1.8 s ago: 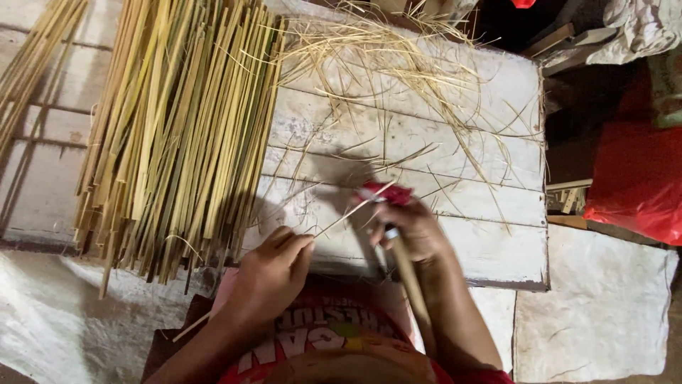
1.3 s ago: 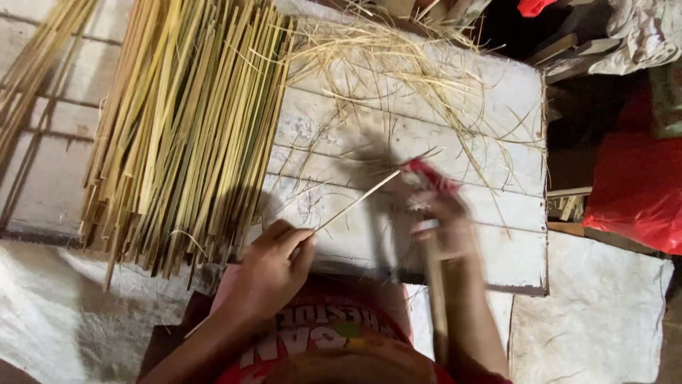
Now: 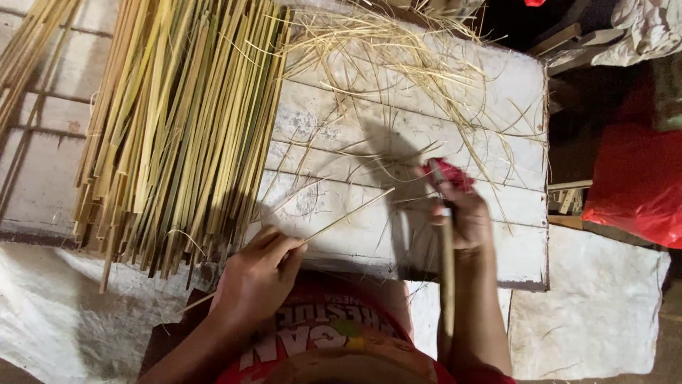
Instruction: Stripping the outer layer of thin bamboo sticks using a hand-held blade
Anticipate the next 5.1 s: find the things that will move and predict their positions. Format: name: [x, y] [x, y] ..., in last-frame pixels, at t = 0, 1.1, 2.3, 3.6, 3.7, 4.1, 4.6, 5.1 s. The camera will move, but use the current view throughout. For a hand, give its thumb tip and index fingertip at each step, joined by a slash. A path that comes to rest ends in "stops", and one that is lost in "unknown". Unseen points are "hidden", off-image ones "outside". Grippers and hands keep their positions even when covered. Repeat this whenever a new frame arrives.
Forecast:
long wooden-handled knife: [448, 256] [288, 188] [439, 258] [480, 276] [476, 276] [453, 268] [391, 286] [447, 262]
thin bamboo stick: [300, 243] outside hidden hidden hidden hidden hidden hidden
thin bamboo stick: hidden hidden hidden [234, 19] [237, 15] [283, 97] [352, 222] [357, 218]
left hand: [301, 248]/[302, 246] [18, 140]/[35, 128] [259, 170]/[258, 171] [285, 1]/outside outside [334, 208]/[337, 204] [330, 247]/[340, 228] [329, 248]/[331, 239]
right hand: [440, 185]/[429, 167] [200, 102]/[193, 83] [438, 188]/[432, 163] [491, 207]/[483, 185] [487, 209]/[478, 186] [453, 204]/[438, 171] [358, 233]/[346, 223] [442, 168]/[421, 167]

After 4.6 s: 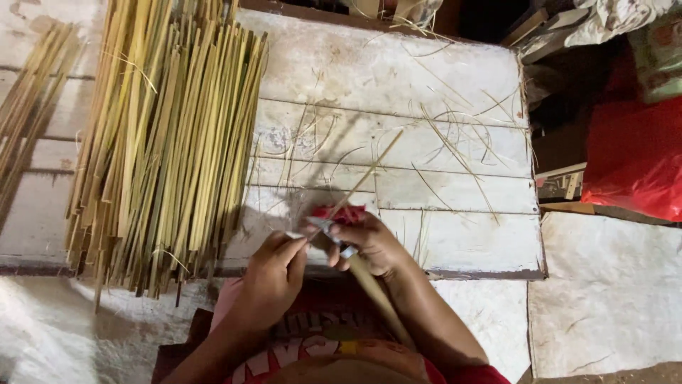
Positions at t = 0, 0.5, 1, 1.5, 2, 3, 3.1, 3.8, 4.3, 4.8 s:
long wooden-handled knife: [368, 282] [416, 252] [477, 227] [446, 232] [421, 241] [380, 271] [368, 272] [389, 254] [352, 275] [408, 255]
left hand: [303, 248]/[312, 229] [300, 249]/[306, 241] [297, 251]/[305, 233] [299, 253]/[309, 244] [303, 254]/[313, 251] [303, 241]/[315, 227] [303, 240]/[313, 227] [294, 250]/[310, 241] [298, 241]/[307, 232] [295, 250]/[305, 247]
right hand: [329, 232]/[320, 224] [402, 160]/[381, 160] [478, 143]/[465, 125] [427, 151]/[410, 142] [392, 178]/[378, 164] [337, 215]/[334, 218] [329, 228]/[312, 227] [350, 202]/[331, 189] [312, 238]/[303, 224] [381, 181]/[374, 150]

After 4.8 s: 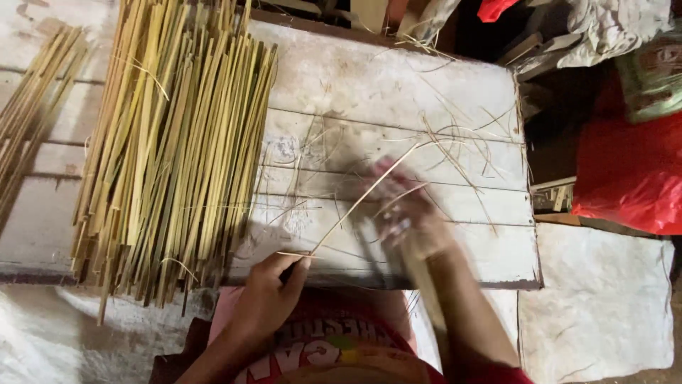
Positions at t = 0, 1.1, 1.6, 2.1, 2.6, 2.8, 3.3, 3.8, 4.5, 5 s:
long wooden-handled knife: [416, 267] [427, 252] [415, 259] [423, 258] [370, 292] [406, 263] [430, 258] [427, 272] [437, 267] [424, 275]
thin bamboo stick: [336, 226] [328, 238] [332, 236] [328, 237] [312, 250] [312, 252] [321, 253] [272, 160] [339, 210] [339, 227]
left hand: [304, 261]/[312, 258] [304, 264]/[309, 257] [312, 261]/[315, 252] [303, 264]/[309, 252] [308, 257]/[315, 251] [312, 256]/[318, 255] [324, 258]/[330, 263] [272, 163]/[289, 154] [251, 246]/[264, 225] [306, 254]/[315, 245]
right hand: [389, 195]/[382, 164] [404, 182]/[396, 164] [395, 201]/[381, 184] [400, 192]/[396, 198] [333, 247]/[315, 236] [377, 199]/[365, 181] [420, 187]/[408, 169] [419, 212]/[411, 181] [433, 199]/[419, 184] [408, 207]/[399, 195]

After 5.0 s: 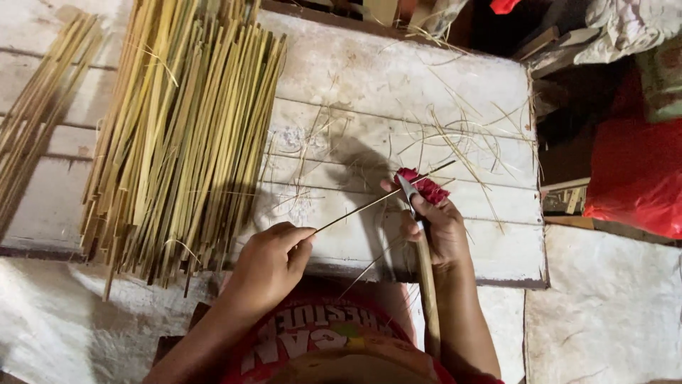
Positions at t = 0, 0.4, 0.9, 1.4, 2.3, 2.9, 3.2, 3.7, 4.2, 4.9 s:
long wooden-handled knife: [425, 267] [384, 280] [439, 252] [459, 244] [397, 275] [375, 282] [469, 224] [458, 236] [454, 233] [461, 239]
thin bamboo stick: [343, 217] [349, 212] [340, 219] [349, 228] [345, 217] [340, 221] [337, 225] [337, 224] [336, 224] [331, 224]
left hand: [309, 241]/[318, 233] [321, 236]/[324, 230] [308, 243]/[313, 236] [320, 251]/[324, 244] [320, 244]/[325, 242] [316, 246]/[322, 248] [309, 252]/[314, 261] [310, 253]/[314, 268] [307, 257]/[315, 247] [301, 251]/[311, 250]
right hand: [412, 198]/[404, 186] [358, 217]/[354, 216] [426, 180]/[428, 173] [449, 169]/[431, 156] [364, 222]/[347, 190] [341, 238]/[325, 228] [468, 151]/[456, 129] [442, 158]/[439, 151] [441, 157]/[428, 130] [460, 161]/[443, 137]

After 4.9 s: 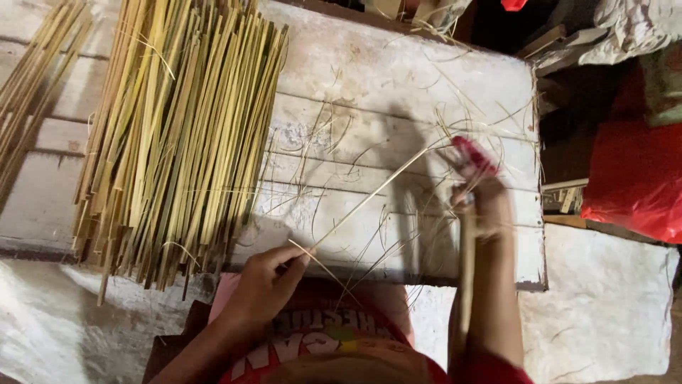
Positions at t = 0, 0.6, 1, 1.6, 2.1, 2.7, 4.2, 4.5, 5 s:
long wooden-handled knife: [468, 243] [433, 261] [454, 245] [393, 274] [432, 260] [367, 285] [424, 247] [386, 270] [400, 266]
thin bamboo stick: [337, 227] [337, 223] [341, 234] [332, 223] [328, 227] [325, 228] [308, 227] [313, 231] [313, 239]
left hand: [306, 255]/[316, 253] [311, 254]/[315, 244] [313, 261]/[320, 262] [309, 245]/[310, 241] [306, 250]/[307, 245] [313, 235]/[314, 241] [293, 242]/[300, 234] [314, 234]/[319, 225] [315, 242]/[321, 239]
right hand: [468, 164]/[452, 139] [433, 178]/[406, 162] [442, 175]/[426, 156] [359, 220]/[344, 203] [416, 195]/[410, 185] [333, 240]/[320, 230] [403, 178]/[396, 157] [354, 219]/[346, 200] [377, 218]/[363, 181]

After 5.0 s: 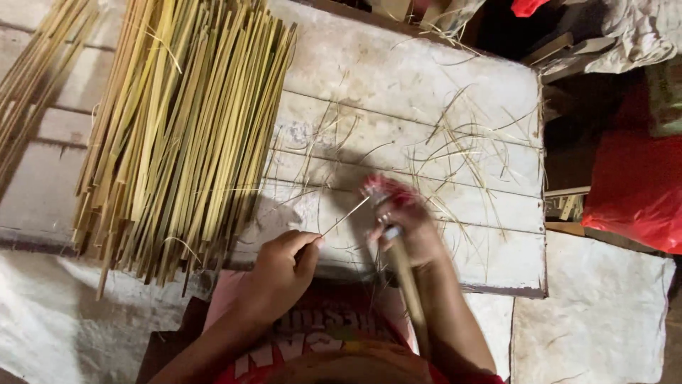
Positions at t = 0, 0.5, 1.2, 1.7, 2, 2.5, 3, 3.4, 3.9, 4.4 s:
long wooden-handled knife: [403, 269] [398, 277] [435, 256] [393, 276] [431, 261] [467, 251] [327, 178] [241, 170] [340, 224] [424, 284]
thin bamboo stick: [317, 239] [325, 240] [322, 232] [335, 223] [353, 217] [324, 196] [215, 137] [18, 129] hidden hidden
left hand: [318, 242]/[324, 239] [329, 241]/[335, 236] [295, 254]/[300, 253] [312, 245]/[314, 249] [285, 268]/[298, 249] [266, 263]/[275, 251] [153, 248]/[165, 228] outside [8, 192]/outside [258, 189]/[252, 193]
right hand: [381, 220]/[368, 182] [370, 220]/[357, 198] [415, 192]/[399, 171] [361, 224]/[343, 204] [406, 199]/[385, 186] [466, 177]/[471, 133] [258, 81]/[247, 72] [121, 70]/[118, 55] [283, 151]/[260, 125] [411, 220]/[400, 196]

